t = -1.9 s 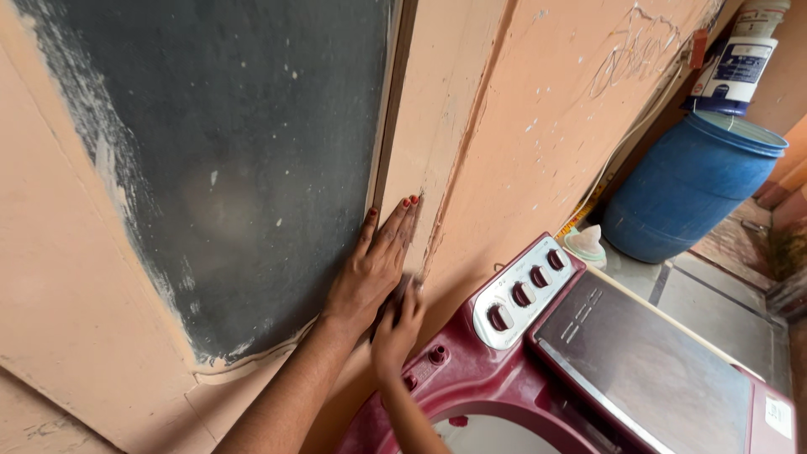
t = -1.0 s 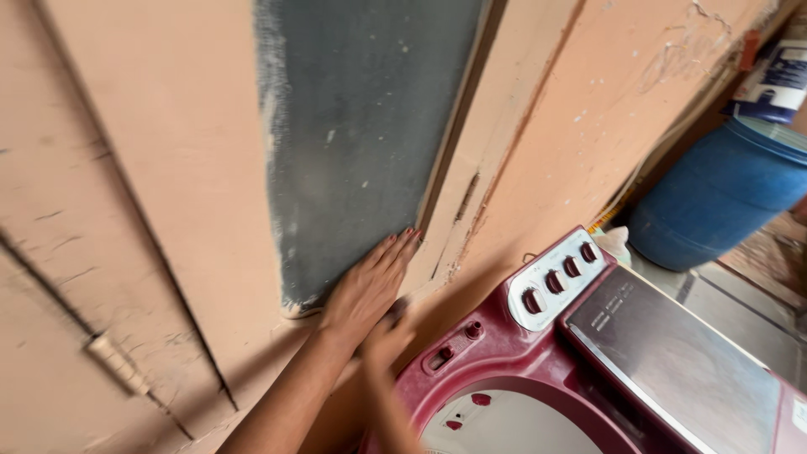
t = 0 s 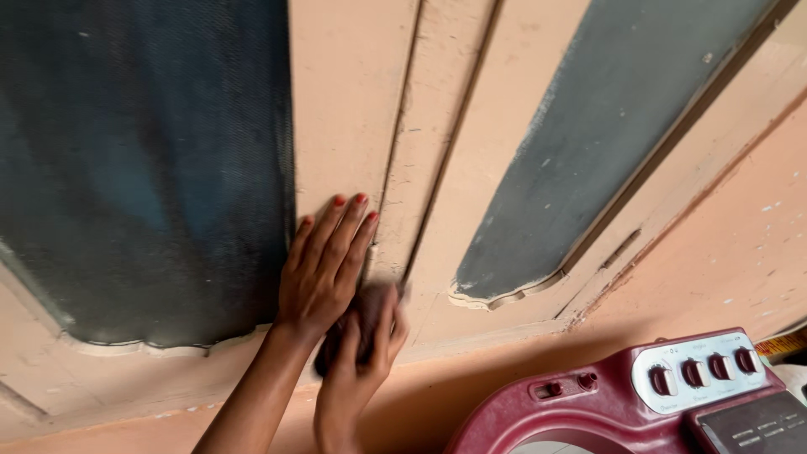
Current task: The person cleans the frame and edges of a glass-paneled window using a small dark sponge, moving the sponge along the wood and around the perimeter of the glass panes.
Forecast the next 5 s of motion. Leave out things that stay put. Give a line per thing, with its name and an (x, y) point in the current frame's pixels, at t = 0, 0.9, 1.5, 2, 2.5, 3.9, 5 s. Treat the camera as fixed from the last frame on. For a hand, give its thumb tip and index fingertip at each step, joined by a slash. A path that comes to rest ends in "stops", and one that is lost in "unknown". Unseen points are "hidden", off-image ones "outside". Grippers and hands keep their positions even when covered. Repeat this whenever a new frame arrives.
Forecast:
small dark brown sponge: (368, 313) (404, 250) (405, 248) (413, 251) (434, 265) (380, 372) (328, 377)
left hand: (357, 248)/(370, 219) (364, 234)/(376, 206) (373, 231)/(388, 206) (381, 236)/(394, 210) (391, 232)/(405, 207) (146, 405)/(79, 421) (171, 366)/(20, 376)
right hand: (361, 318)/(396, 295) (392, 284)/(389, 246) (392, 277)/(393, 244) (393, 278)/(394, 251) (415, 291)/(419, 263) (379, 371)/(396, 354) (325, 374)/(346, 362)

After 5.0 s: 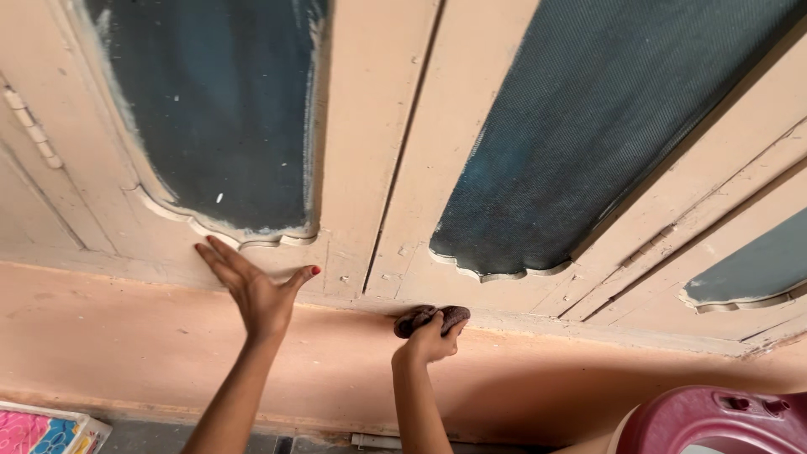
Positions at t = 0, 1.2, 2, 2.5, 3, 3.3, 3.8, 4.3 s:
small dark brown sponge: (431, 319) (390, 312) (409, 317) (262, 289) (173, 323) (166, 150) (169, 155) (165, 142)
left hand: (315, 266)/(206, 239) (336, 276)/(287, 238) (206, 288)/(189, 227) (169, 292)/(185, 233) (130, 284)/(137, 218) (109, 247)/(127, 197) (90, 215)/(110, 172) (95, 207)/(108, 148)
right hand: (430, 315)/(449, 310) (409, 307)/(430, 301) (410, 315)/(426, 314) (249, 281)/(269, 275) (208, 297)/(209, 292) (177, 210)/(145, 158) (188, 209)/(138, 164) (153, 187)/(142, 151)

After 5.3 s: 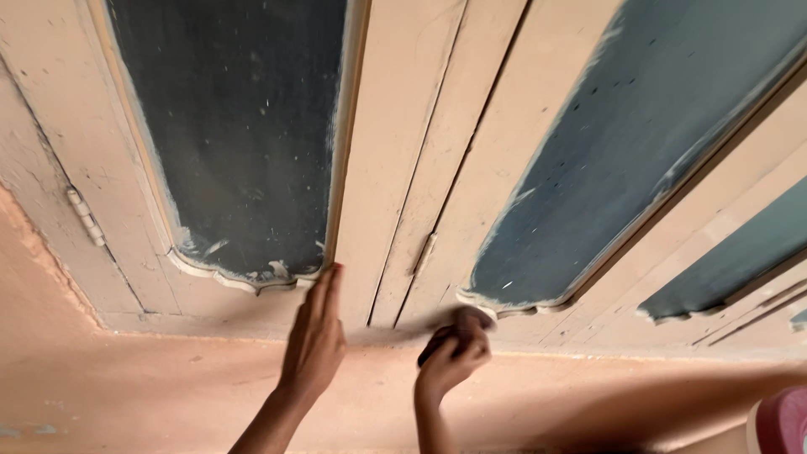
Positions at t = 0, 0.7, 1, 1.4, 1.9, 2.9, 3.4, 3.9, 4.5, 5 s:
small dark brown sponge: (459, 328) (451, 350) (327, 338) (365, 337) (367, 318) (230, 318) (227, 290) (275, 256) (185, 169) (5, 24)
left hand: (327, 323)/(336, 267) (303, 370)/(275, 342) (300, 343)/(307, 338) (312, 341)/(301, 335) (344, 318)/(342, 309) (183, 361)/(181, 349) (173, 328)/(163, 314) (227, 256)/(215, 234) (158, 254)/(151, 234) (93, 263)/(85, 240)
right hand: (452, 335)/(462, 324) (461, 344)/(458, 348) (338, 340)/(349, 334) (369, 330)/(396, 338) (349, 308)/(360, 312) (231, 346)/(212, 330) (248, 313)/(225, 305) (305, 269)/(260, 258) (220, 219)/(175, 210) (121, 111)/(39, 88)

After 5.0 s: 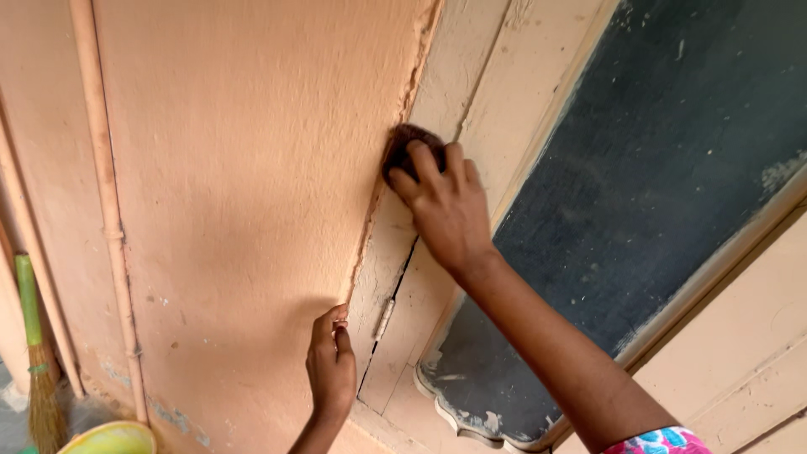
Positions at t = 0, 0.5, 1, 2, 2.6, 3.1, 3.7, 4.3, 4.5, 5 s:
small dark brown sponge: (411, 154) (384, 60) (363, 160) outside outside outside outside outside hidden hidden
left hand: (338, 326)/(340, 305) (341, 239)/(324, 198) (358, 247)/(318, 198) (355, 123)/(329, 74) (366, 106)/(355, 62) (384, 95)/(380, 61) outside outside outside outside
right hand: (438, 223)/(402, 194) (405, 125)/(387, 95) (393, 201)/(357, 180) outside outside outside outside outside unknown

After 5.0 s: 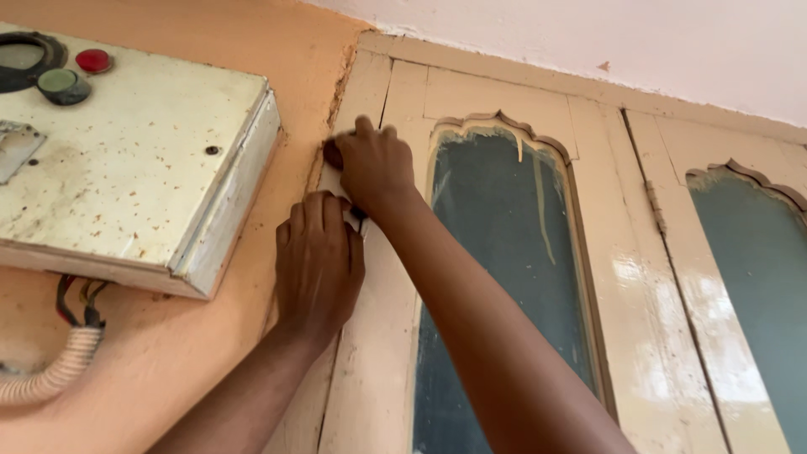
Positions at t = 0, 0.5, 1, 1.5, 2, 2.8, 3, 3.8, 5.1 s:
small dark brown sponge: (340, 153) (366, 196) (390, 188) (359, 111) (396, 81) (608, 140) (551, 124) (668, 189) (704, 179)
left hand: (350, 241)/(346, 216) (342, 239)/(336, 209) (353, 257)/(343, 224) (367, 237)/(356, 196) (361, 229)/(352, 187) (381, 231)/(373, 191) (407, 231)/(390, 190) (605, 304)/(587, 265) (692, 249)/(674, 198)
right hand: (351, 166)/(343, 151) (379, 175)/(375, 160) (393, 208)/(384, 185) (368, 135)/(372, 105) (408, 101)/(408, 79) (594, 147)/(605, 121) (554, 139)/(552, 118) (671, 213)/(662, 180) (695, 186)/(679, 174)

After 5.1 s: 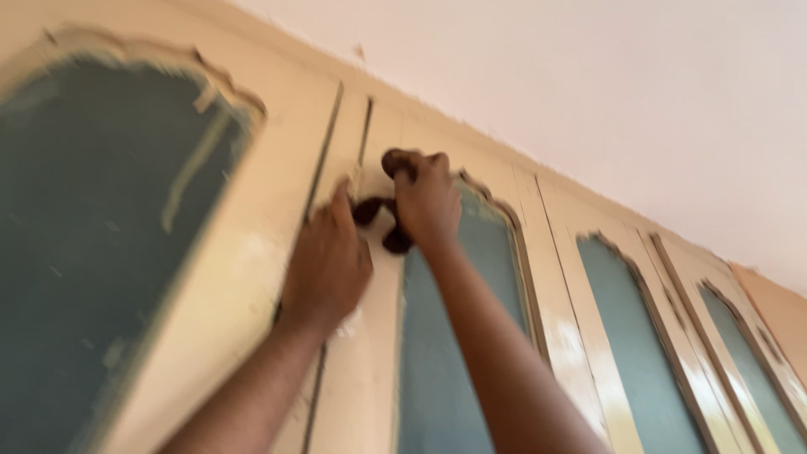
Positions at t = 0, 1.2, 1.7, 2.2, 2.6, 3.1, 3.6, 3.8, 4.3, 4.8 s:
small dark brown sponge: (398, 174) (370, 214) (441, 242) (517, 240) (615, 289) (626, 304) (650, 298) (661, 282) (658, 291) (669, 305)
left hand: (354, 240)/(338, 177) (339, 269)/(345, 220) (398, 287)/(394, 246) (501, 307)/(484, 273) (601, 344)/(583, 309) (645, 345)/(617, 307) (677, 371)/(655, 335) (698, 361)/(677, 323) (687, 352)/(671, 317) (690, 347)/(669, 316)
right hand: (385, 178)/(382, 167) (378, 226)/(371, 202) (452, 261)/(446, 229) (513, 254)/(505, 235) (617, 302)/(611, 278) (627, 317)/(616, 291) (653, 308)/(640, 295) (663, 293)/(652, 277) (667, 299)/(656, 278) (676, 314)/(665, 297)

